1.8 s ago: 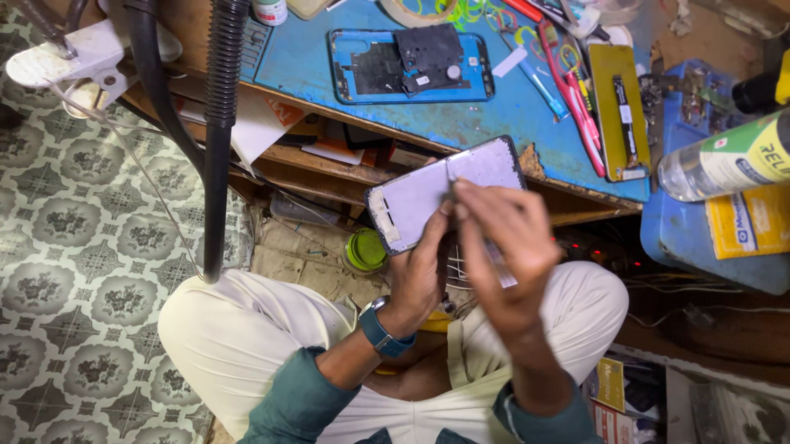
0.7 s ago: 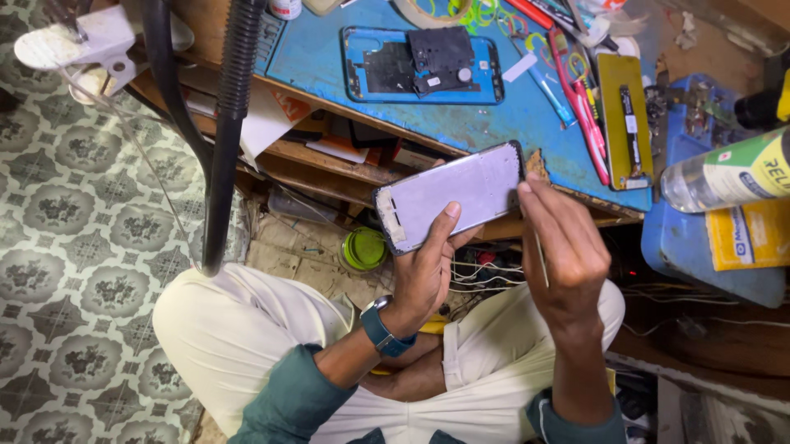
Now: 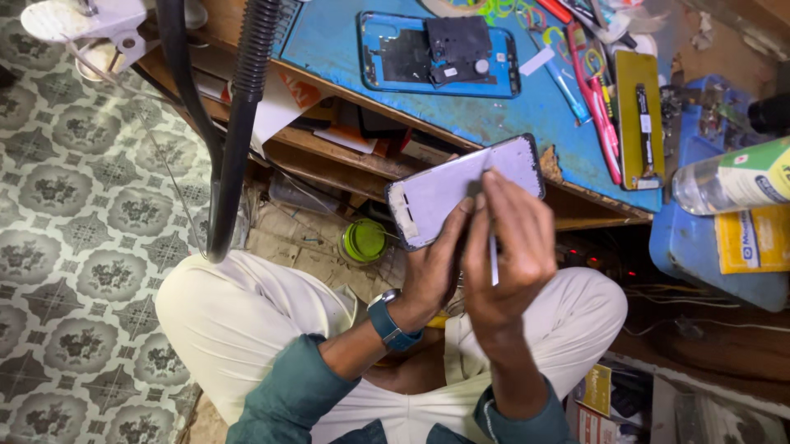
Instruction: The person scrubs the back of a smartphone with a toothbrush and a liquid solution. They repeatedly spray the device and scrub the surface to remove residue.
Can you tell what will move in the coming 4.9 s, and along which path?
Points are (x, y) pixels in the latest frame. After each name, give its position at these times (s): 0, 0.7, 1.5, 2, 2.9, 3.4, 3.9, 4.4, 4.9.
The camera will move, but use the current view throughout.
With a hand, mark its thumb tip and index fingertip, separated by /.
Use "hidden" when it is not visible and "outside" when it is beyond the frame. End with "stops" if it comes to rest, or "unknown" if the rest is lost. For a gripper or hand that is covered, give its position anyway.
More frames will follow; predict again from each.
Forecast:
smartphone body with pale back: (462, 190) (469, 209) (473, 201) (466, 211) stops
thin metal scraping tool: (491, 228) (515, 264) (531, 253) (494, 248) (470, 252) (464, 234) (470, 245) (467, 239) (425, 252)
left hand: (461, 213)/(462, 187) (480, 226)/(484, 205) (475, 179)/(478, 183) (464, 180)/(468, 184) (468, 181)/(469, 185) (467, 182)/(470, 183) (468, 179)/(468, 182) (468, 181)/(469, 182) (471, 193)/(467, 187)
right hand: (487, 205)/(491, 177) (511, 227)/(502, 205) (521, 225)/(515, 206) (507, 215)/(499, 194) (500, 217)/(490, 191) (502, 191)/(491, 169) (503, 210)/(490, 184) (502, 196)/(492, 173) (461, 196)/(458, 174)

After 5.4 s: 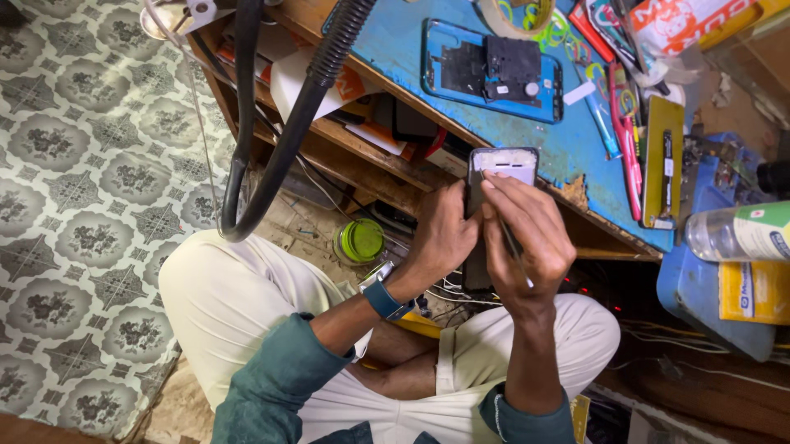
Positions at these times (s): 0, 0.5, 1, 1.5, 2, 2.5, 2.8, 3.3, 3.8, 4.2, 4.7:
thin metal scraping tool: (507, 237) (570, 224) (550, 249) (601, 146) (595, 150) stops
pink toothbrush: (622, 142) (622, 142) (622, 142) (622, 142) (622, 142) (659, 163) (529, 209) (551, 199) (542, 243) (543, 227) (510, 205)
left hand: (487, 202)/(482, 194) (503, 192)/(498, 195) (504, 192)/(497, 198) (500, 199)/(496, 204) (498, 193)/(487, 202) (503, 193)/(496, 198) (501, 194)/(495, 197) (500, 195)/(494, 197) (495, 198)/(484, 204) stops
right hand: (487, 202)/(491, 181) (549, 194)/(554, 172) (542, 224)/(545, 198) (618, 154)/(626, 155) (614, 157)/(635, 156) (660, 204)/(672, 167) (545, 245)/(546, 204) (555, 260)/(551, 212) (556, 312)/(548, 247) (553, 293)/(548, 231) (523, 269)/(520, 218)

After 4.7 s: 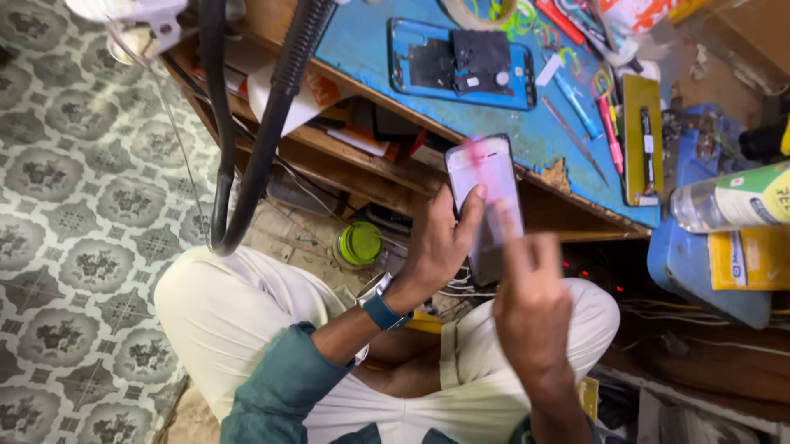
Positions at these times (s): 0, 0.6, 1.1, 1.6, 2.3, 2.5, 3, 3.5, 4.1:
smartphone body with pale back: (486, 208) (498, 213) (476, 170) (480, 182) (489, 179) (493, 186) (483, 187) stops
pink toothbrush: (494, 197) (582, 286) (577, 238) (541, 188) (488, 227) (493, 227) (543, 196) (584, 196) (577, 183)
left hand: (481, 192)/(480, 197) (492, 202)/(492, 199) (457, 187)/(470, 161) (470, 202)/(481, 177) (482, 208)/(482, 182) (487, 209)/(489, 182) (477, 207)/(483, 178) stops
right hand: (516, 259)/(508, 209) (606, 336)/(599, 289) (552, 287)/(578, 244) (538, 242)/(545, 192) (540, 265)/(508, 216) (546, 260)/(518, 216) (542, 247)/(556, 197) (559, 255)/(582, 204) (551, 237)/(576, 187)

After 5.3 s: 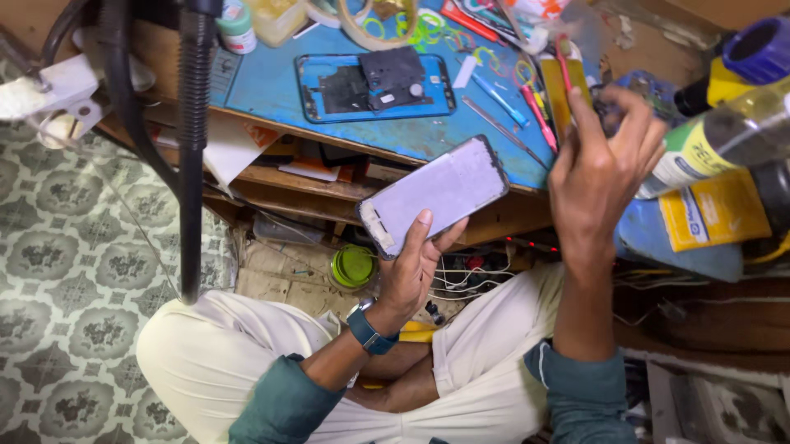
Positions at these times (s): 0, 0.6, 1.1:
smartphone body with pale back: (433, 196) (421, 209) (421, 210)
thin metal scraping tool: (506, 132) (493, 127) (587, 201)
left hand: (425, 216)/(429, 188) (409, 227)/(434, 211) (420, 228)/(425, 208)
right hand: (572, 142)/(574, 100) (515, 139)/(524, 139) (553, 173)/(553, 167)

